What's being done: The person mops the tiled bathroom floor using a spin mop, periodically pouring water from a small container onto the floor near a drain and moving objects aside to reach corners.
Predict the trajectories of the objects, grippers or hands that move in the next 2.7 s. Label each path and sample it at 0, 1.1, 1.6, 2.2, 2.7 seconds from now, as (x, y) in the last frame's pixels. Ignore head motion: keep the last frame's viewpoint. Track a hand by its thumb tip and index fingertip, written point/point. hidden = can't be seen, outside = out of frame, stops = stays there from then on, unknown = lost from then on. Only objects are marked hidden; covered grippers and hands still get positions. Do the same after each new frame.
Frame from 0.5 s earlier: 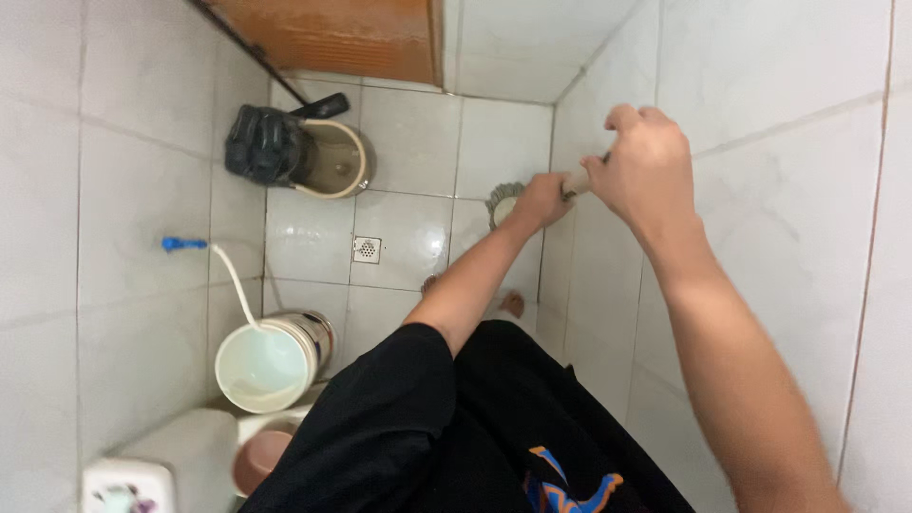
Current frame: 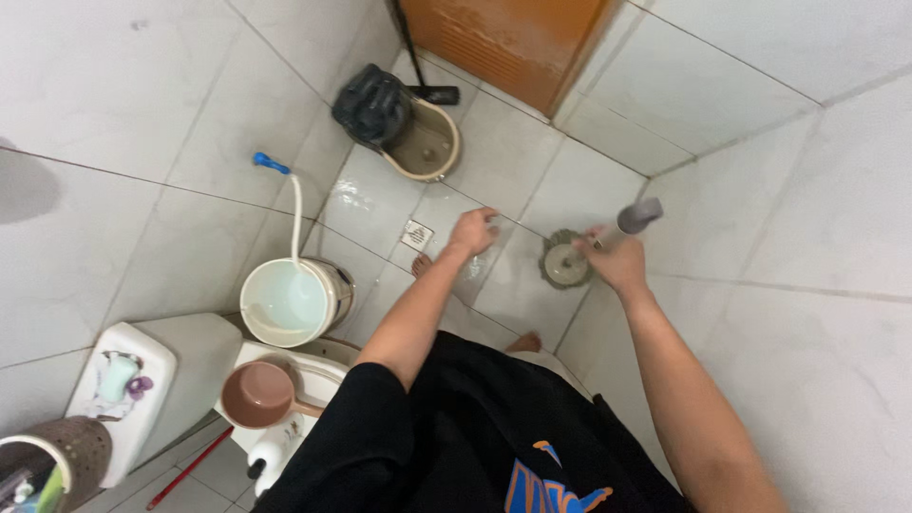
spin mop with beige and grey handle: (601, 239) (523, 121) (556, 132) (470, 186) (370, 341)
left hand: (496, 229)/(496, 212) (393, 191)/(395, 186) (468, 167)/(469, 157) (454, 177)/(463, 169) (320, 359)/(358, 346)
right hand: (579, 236)/(587, 234) (502, 121)/(513, 122) (531, 130)/(543, 133) (465, 170)/(454, 177) (387, 270)/(388, 277)

